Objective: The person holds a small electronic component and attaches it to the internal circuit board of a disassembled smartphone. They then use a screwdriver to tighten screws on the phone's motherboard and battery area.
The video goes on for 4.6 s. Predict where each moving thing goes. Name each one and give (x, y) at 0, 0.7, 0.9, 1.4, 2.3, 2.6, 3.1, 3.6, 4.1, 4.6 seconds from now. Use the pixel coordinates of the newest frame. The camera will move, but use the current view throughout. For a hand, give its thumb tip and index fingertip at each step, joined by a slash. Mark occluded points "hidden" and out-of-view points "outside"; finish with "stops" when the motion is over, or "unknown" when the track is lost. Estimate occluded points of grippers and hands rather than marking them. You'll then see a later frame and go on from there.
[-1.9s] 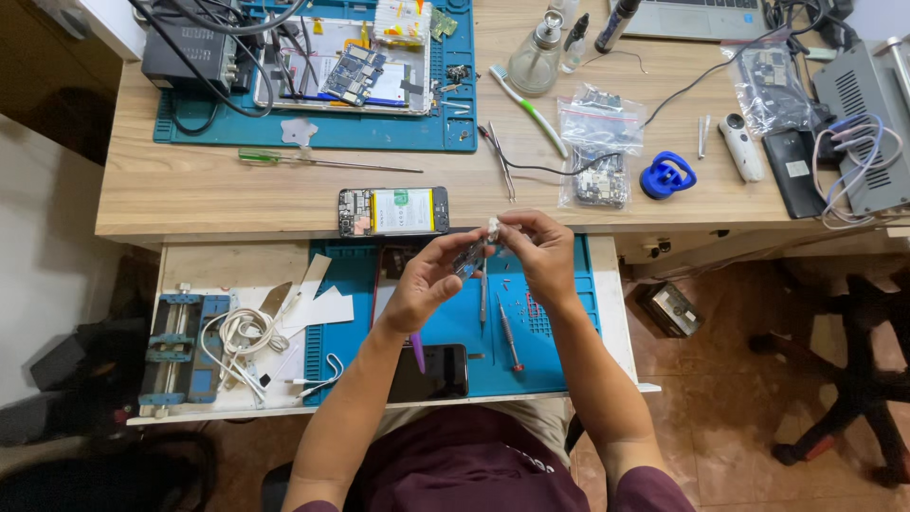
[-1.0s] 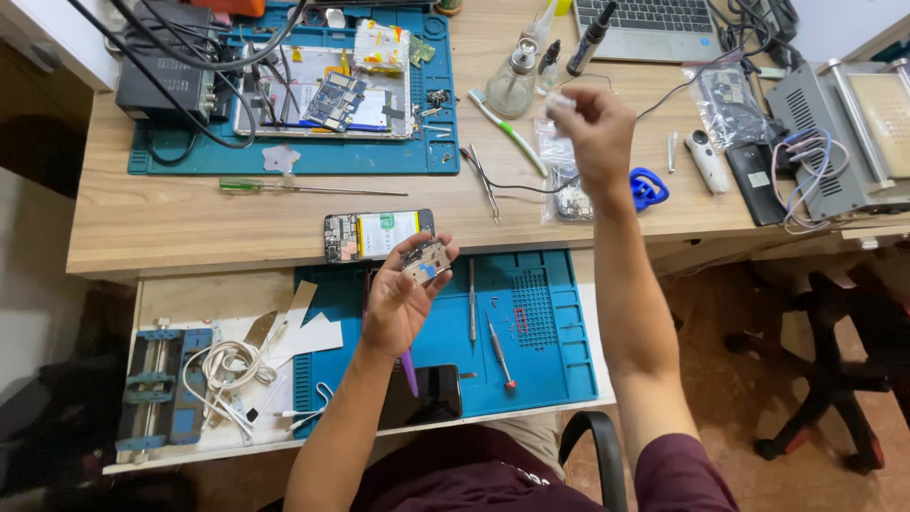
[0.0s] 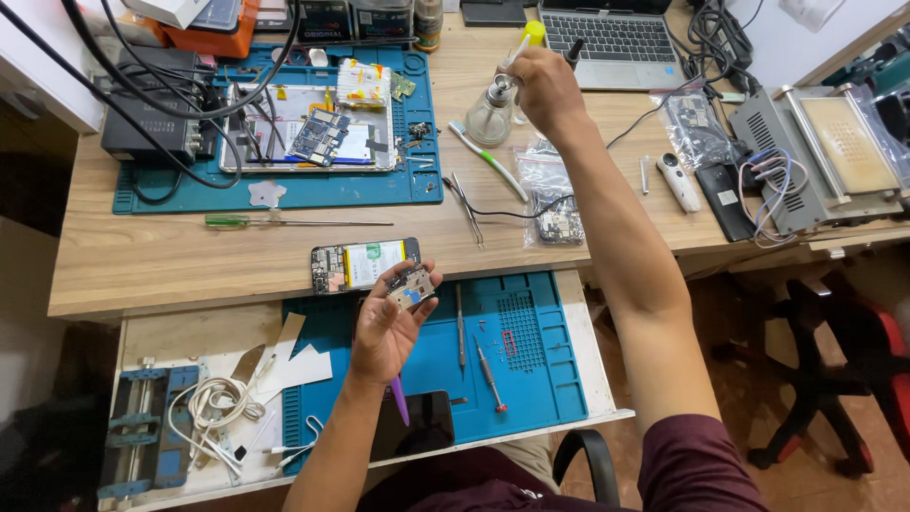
crumpled white tissue: (509, 77) (493, 90) (518, 132) (430, 281) (439, 278) (435, 282) (433, 281) (445, 280) (457, 280) (470, 280)
left hand: (392, 302)/(408, 264) (385, 301)/(404, 266) (381, 298)/(399, 262) (410, 301)/(421, 274) (411, 300)/(422, 274) (413, 299)/(423, 275) (415, 298)/(424, 276) (415, 297)/(426, 273) (417, 297)/(428, 273) (401, 294)/(426, 270)
right hand: (515, 73)/(503, 67) (500, 79)/(492, 86) (484, 112)/(480, 114) (439, 285)/(429, 281) (447, 280)/(435, 274) (443, 282)/(436, 280) (441, 282)/(433, 282) (446, 278)/(437, 281) (451, 276)/(444, 277) (470, 268)/(462, 270)

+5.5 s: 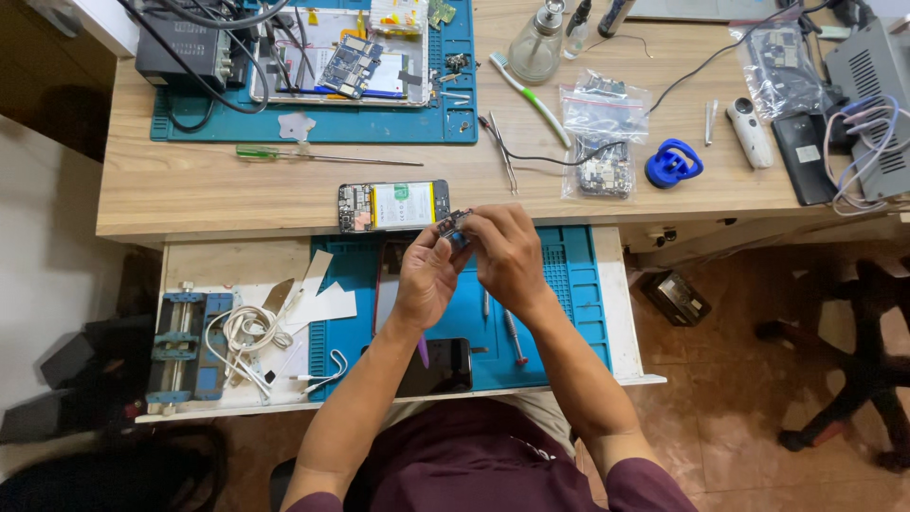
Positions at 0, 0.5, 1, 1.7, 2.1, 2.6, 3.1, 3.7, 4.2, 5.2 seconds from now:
left hand: (445, 238)/(458, 220) (445, 236)/(457, 217) (446, 239)/(461, 221) (449, 238)/(462, 222) (449, 236)/(464, 220) (426, 236)/(455, 207) (450, 242)/(462, 211) stops
right hand: (468, 226)/(462, 228) (473, 222)/(465, 225) (478, 217)/(471, 220) (480, 219)/(474, 221) (479, 220)/(475, 220) (504, 218)/(501, 211) (483, 222)/(473, 223) (477, 227)/(466, 227) stops

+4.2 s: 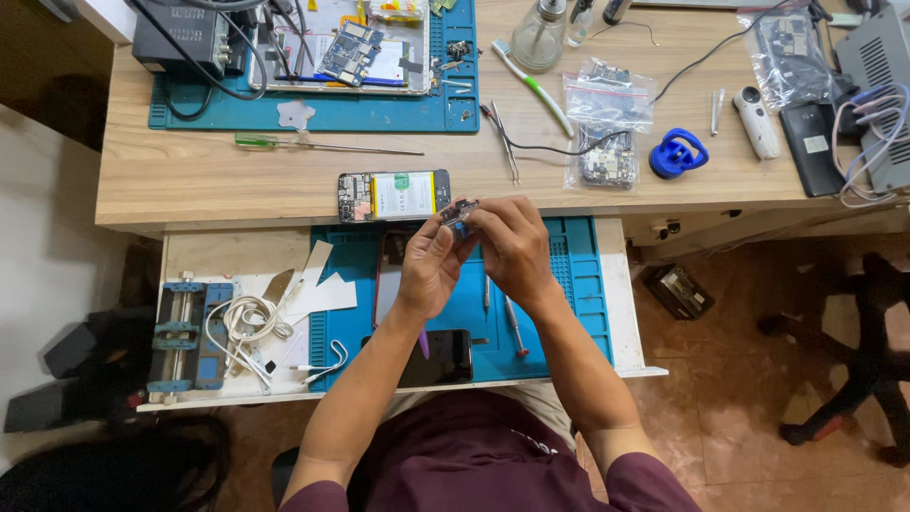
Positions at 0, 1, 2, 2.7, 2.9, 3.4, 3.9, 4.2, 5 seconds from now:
left hand: (445, 228)/(460, 198) (449, 228)/(464, 200) (449, 232)/(464, 201) (448, 231)/(461, 201) (449, 233)/(462, 201) (447, 234)/(460, 201) (447, 233)/(463, 200) (445, 230)/(460, 201) (424, 222)/(454, 200)
right hand: (477, 217)/(466, 219) (479, 217)/(470, 217) (478, 218)/(469, 217) (483, 216)/(474, 215) (483, 216)/(473, 215) (483, 214)/(475, 214) (484, 215)/(475, 214) (479, 215)/(471, 216) (487, 216)/(489, 208)

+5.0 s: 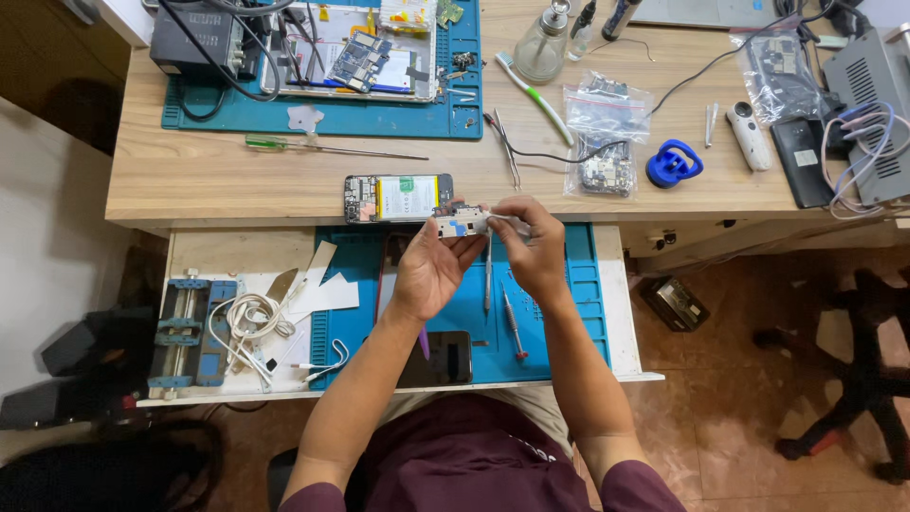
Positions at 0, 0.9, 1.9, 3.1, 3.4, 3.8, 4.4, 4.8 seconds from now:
crumpled white tissue: (509, 223) hidden hidden (481, 217) (505, 221) (498, 223) (468, 228) (500, 215)
left hand: (428, 221)/(458, 200) (457, 232)/(472, 207) (451, 231)/(466, 203) (440, 228)/(458, 201) (420, 220)/(453, 195) (428, 225)/(455, 199) (454, 230)/(472, 207) (432, 226)/(457, 200)
right hand: (490, 217)/(492, 208) (485, 216)/(476, 217) (484, 222)/(474, 219) (488, 222)/(482, 217) (505, 220)/(507, 204) (489, 221)/(487, 210) (480, 228)/(469, 224) (510, 209)/(502, 206)

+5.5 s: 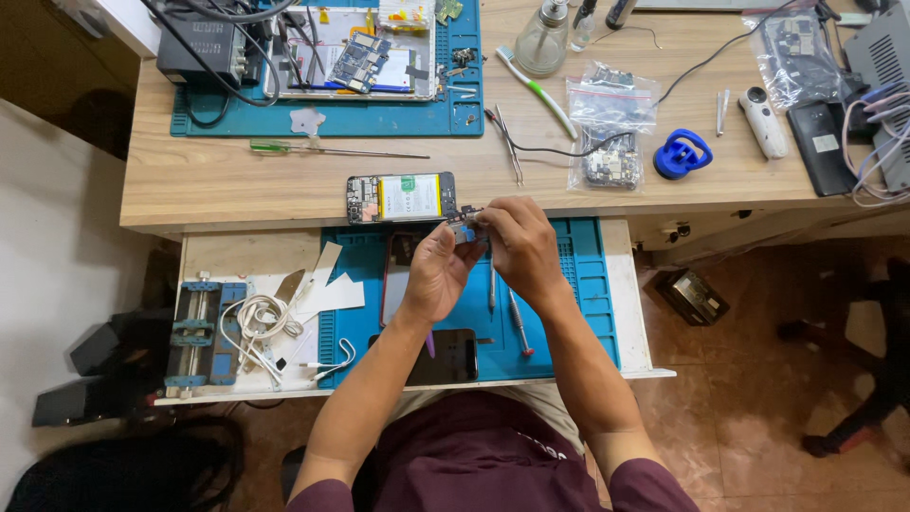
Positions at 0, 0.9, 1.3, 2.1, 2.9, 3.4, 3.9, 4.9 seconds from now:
small phone circuit board with blue patch: (465, 228) (454, 220) (465, 227) (457, 226) (348, 213) (203, 281) (387, 258) (512, 202)
crumpled white tissue: (476, 218) (537, 211) (477, 218) hidden (457, 251) (348, 303) (338, 339) (338, 339)
left hand: (446, 228)/(470, 216) (420, 216)/(460, 207) (445, 231)/(469, 219) (438, 225)/(463, 214) (305, 223)/(349, 193) (163, 314)/(203, 258) (353, 266)/(384, 247) (413, 198)/(411, 208)
right hand: (487, 218)/(479, 218) (522, 202)/(522, 191) (481, 219)/(474, 216) (480, 214)/(473, 214) (431, 255)/(438, 247) (340, 316)/(337, 307) (435, 244)/(431, 220) (534, 206)/(526, 214)

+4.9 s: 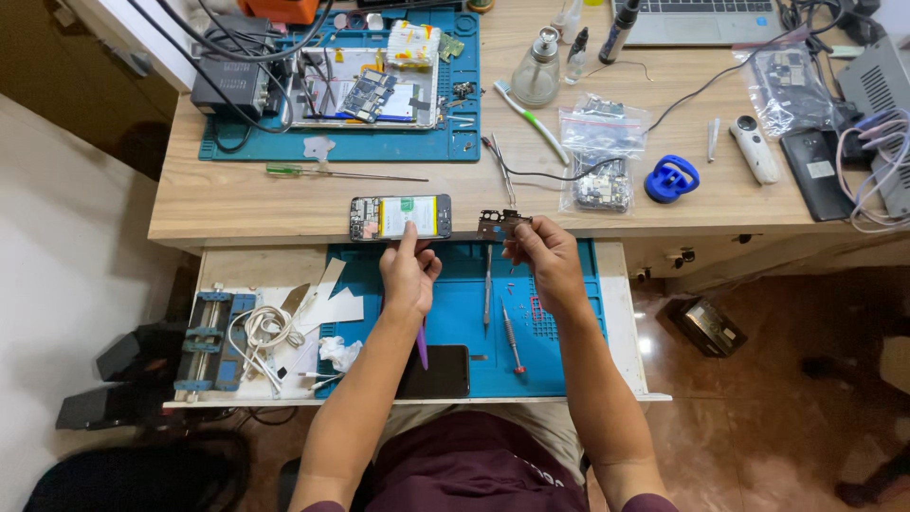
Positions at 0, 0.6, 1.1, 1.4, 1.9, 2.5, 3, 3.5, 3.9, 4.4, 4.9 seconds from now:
small phone circuit board with blue patch: (500, 225) (499, 227) (516, 226) (496, 236) (489, 244) (480, 247) (479, 247) (476, 245) (503, 226) (466, 245) (466, 246)
opened smartphone with exposed battery: (401, 218) (398, 236) (454, 243) (456, 266) (461, 271) (461, 277) (462, 279) (461, 280) (455, 274) (460, 279) (460, 282)
left hand: (410, 220)/(410, 230) (405, 242)/(392, 229) (442, 235)/(440, 217) (439, 241)/(451, 231) (439, 242)/(456, 239) (436, 244)/(457, 239) (436, 245)/(460, 238) (435, 244)/(464, 237) (424, 241)/(454, 240) (429, 246)/(463, 237) (439, 247)/(461, 248)
right hand: (522, 228)/(514, 236) (519, 229)/(515, 232) (534, 229)/(533, 216) (512, 238)/(514, 218) (505, 243)/(507, 222) (486, 262)/(496, 225) (478, 264)/(493, 234) (480, 260)/(494, 230) (502, 244)/(520, 214) (474, 258)/(488, 227) (474, 258)/(485, 226)

